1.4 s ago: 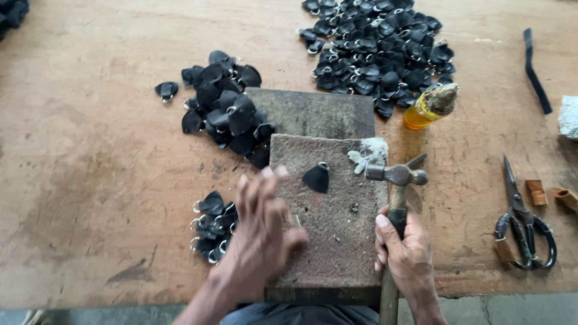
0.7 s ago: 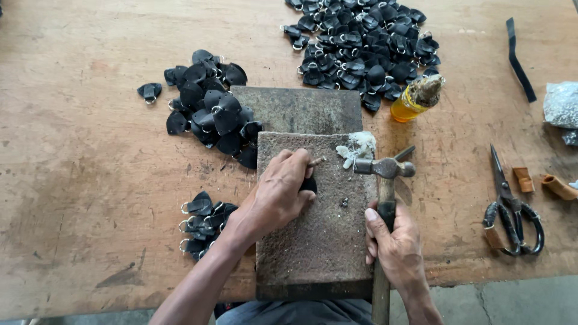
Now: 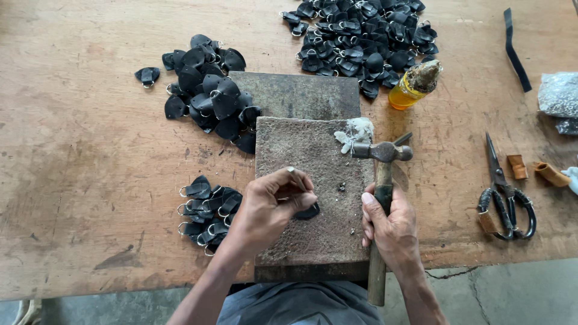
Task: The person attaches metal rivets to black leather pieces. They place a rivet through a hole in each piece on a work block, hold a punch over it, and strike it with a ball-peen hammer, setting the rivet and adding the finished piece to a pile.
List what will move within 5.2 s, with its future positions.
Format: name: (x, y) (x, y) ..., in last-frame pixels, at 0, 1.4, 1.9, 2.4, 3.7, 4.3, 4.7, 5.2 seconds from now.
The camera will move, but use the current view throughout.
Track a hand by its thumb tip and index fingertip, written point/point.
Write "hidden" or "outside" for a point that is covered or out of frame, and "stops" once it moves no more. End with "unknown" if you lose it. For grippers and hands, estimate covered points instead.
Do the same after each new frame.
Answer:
ball-peen hammer: (383, 183) (433, 229) (378, 219) (387, 229) (410, 225) (407, 227) (417, 229) outside
slim metal punch: (296, 179) (317, 200) (318, 199) (297, 191) (301, 177) (286, 189) (293, 197) (304, 203)
left hand: (309, 197)/(310, 193) (310, 209)/(314, 205) (315, 206)/(314, 207) (305, 204)/(308, 204) (315, 192)/(308, 191) (291, 206)/(287, 201) (292, 210)/(290, 207) (281, 213)/(293, 207)
right hand: (364, 197)/(365, 193) (430, 258)/(414, 239) (381, 243)/(381, 225) (383, 257)/(377, 234) (403, 258)/(400, 231) (396, 256)/(392, 234) (404, 255)/(397, 230) outside/(567, 284)

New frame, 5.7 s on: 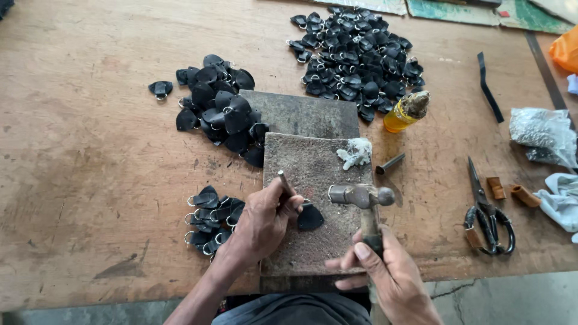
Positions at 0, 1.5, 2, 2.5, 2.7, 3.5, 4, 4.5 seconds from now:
ball-peen hammer: (369, 224) (370, 227) (369, 218) (383, 248) (382, 249) (384, 252) stops
slim metal punch: (286, 184) (279, 187) (284, 205) (303, 177) (303, 180) (316, 192) (313, 191) (318, 196)
black leather piece with D-ring: (310, 217) (316, 201) (312, 204) (319, 208) (319, 207) (323, 206) stops
left hand: (299, 196)/(291, 197) (292, 202)/(291, 200) (298, 222)/(303, 213) (311, 191)/(313, 189) (316, 198)/(318, 194) (324, 206)/(316, 205) stops
right hand: (365, 244)/(352, 237) (371, 226)/(354, 224) (370, 220)/(354, 218) (383, 269)/(372, 260) (381, 270)/(371, 258) (381, 270)/(374, 258) (379, 274)/(375, 263) (379, 274)/(374, 263)

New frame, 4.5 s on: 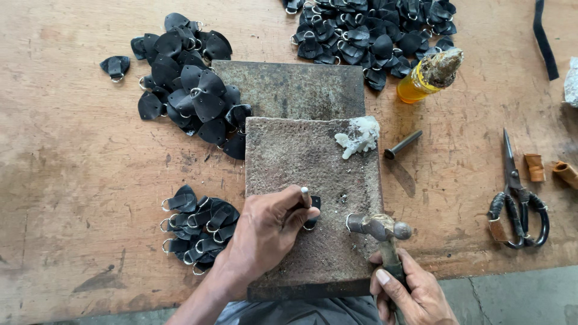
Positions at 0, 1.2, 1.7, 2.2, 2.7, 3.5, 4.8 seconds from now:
ball-peen hammer: (388, 250) (409, 217) (385, 229) (391, 214) (393, 222) (398, 220) (406, 246)
slim metal punch: (306, 198) (321, 204) (318, 205) (318, 205) (297, 183) (303, 237) (326, 239)
black leather piece with D-ring: (312, 209) hidden hidden hidden (314, 213) (312, 245) hidden
left hand: (315, 211)/(304, 213) (316, 214)/(318, 208) (316, 211)/(318, 203) (317, 213)/(314, 210) (315, 195)/(301, 198) (313, 265)/(299, 235) (325, 248)/(320, 243)
right hand: (380, 272)/(376, 255) (415, 260)/(421, 262) (396, 271)/(381, 248) (399, 253)/(407, 232) (384, 241)/(375, 234) (390, 239)/(379, 229) (399, 267)/(384, 247)

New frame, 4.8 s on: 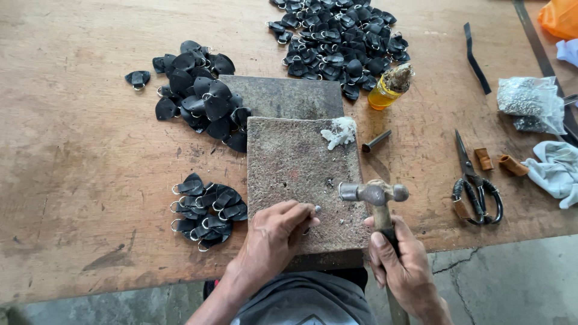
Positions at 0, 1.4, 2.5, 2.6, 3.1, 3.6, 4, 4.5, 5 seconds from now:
ball-peen hammer: (382, 220) (368, 204) (376, 210) (377, 211) (379, 214) (371, 213) (369, 215) (372, 212) (375, 210)
slim metal punch: (314, 211) (294, 191) (286, 194) (263, 161) (224, 183) (293, 211) (326, 127) (321, 116) (309, 217)
black leather piece with D-ring: hidden (308, 218) (293, 186) (268, 152) hidden hidden hidden hidden hidden
black leather piece with D-ring: hidden hidden hidden hidden hidden (297, 236) (298, 233) (298, 233) (309, 228)
left hand: (314, 218)/(310, 216) (310, 201)/(295, 205) (291, 201)/(282, 187) (269, 168)/(258, 156) (227, 202)/(216, 189) (304, 236)/(295, 206) (336, 128)/(339, 125) (321, 129)/(326, 131) (313, 243)/(305, 218)
right hand: (377, 237)/(365, 225) (362, 221)/(354, 216) (371, 230)/(364, 222) (372, 230)/(365, 223) (373, 231)/(367, 225) (362, 232)/(356, 223) (355, 230)/(354, 225) (359, 229)/(355, 222) (360, 225)/(358, 219)

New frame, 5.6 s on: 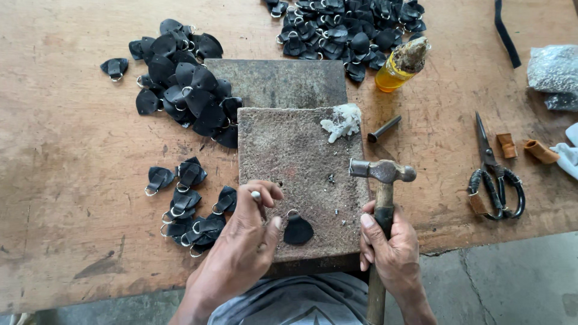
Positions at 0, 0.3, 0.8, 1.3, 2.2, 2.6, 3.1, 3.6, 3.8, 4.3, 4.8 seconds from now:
ball-peen hammer: (384, 202) (385, 202) (383, 202) (383, 200) outside (576, 278) (424, 228) (437, 242) (443, 244) outside (356, 239)
slim metal punch: (259, 205) (282, 209) (284, 201) (299, 213) (315, 214) (322, 217) (282, 211) (281, 207) (284, 211) (291, 222) (292, 222)
left hand: (282, 222)/(270, 204) (302, 227)/(297, 219) (303, 219)/(297, 211) (311, 226)/(307, 221) (312, 224)/(313, 221) (317, 223)/(320, 218) (306, 222)/(298, 215) (290, 224)/(286, 219) (293, 226)/(285, 221) (298, 233)/(289, 229) (299, 224)/(290, 222)
right hand: (366, 220)/(364, 213) (367, 218)/(364, 212) (364, 216)/(363, 209) (364, 215)/(363, 209) outside (451, 302)/(434, 260) (409, 262)/(401, 230) (423, 271)/(415, 242) (428, 271)/(421, 245) outside/(526, 282) (352, 268)/(352, 243)

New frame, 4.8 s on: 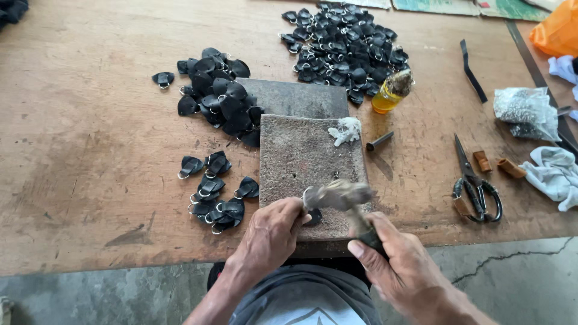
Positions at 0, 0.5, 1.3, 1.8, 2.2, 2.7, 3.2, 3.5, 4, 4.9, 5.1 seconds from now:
ball-peen hammer: (358, 219) (341, 223) (361, 216) (363, 206) (377, 238) (377, 250) (373, 255) (376, 262) (382, 281) (381, 242) (512, 208)
slim metal punch: (303, 209) (307, 173) (284, 202) (291, 208) (306, 189) (308, 191) (309, 196) (308, 197) (310, 208) (319, 203) (324, 198)
left hand: (308, 211)/(301, 209) (317, 190)/(307, 185) (296, 215)/(286, 216) (305, 223)/(297, 222) (316, 206)/(313, 204) (319, 206)/(317, 205) (319, 209)/(312, 207) (320, 209)/(312, 209) (320, 215)/(311, 213) (322, 214)/(317, 207) (324, 209)/(320, 205)
right hand: (355, 243)/(355, 225) (338, 228)/(323, 228) (358, 217)/(344, 216) (358, 206)/(346, 208) (377, 254)/(368, 249) (375, 266)/(368, 257) (369, 276)/(367, 260) (372, 282)/(369, 261) (384, 300)/(376, 264) (375, 257)/(373, 242) (469, 239)/(453, 212)

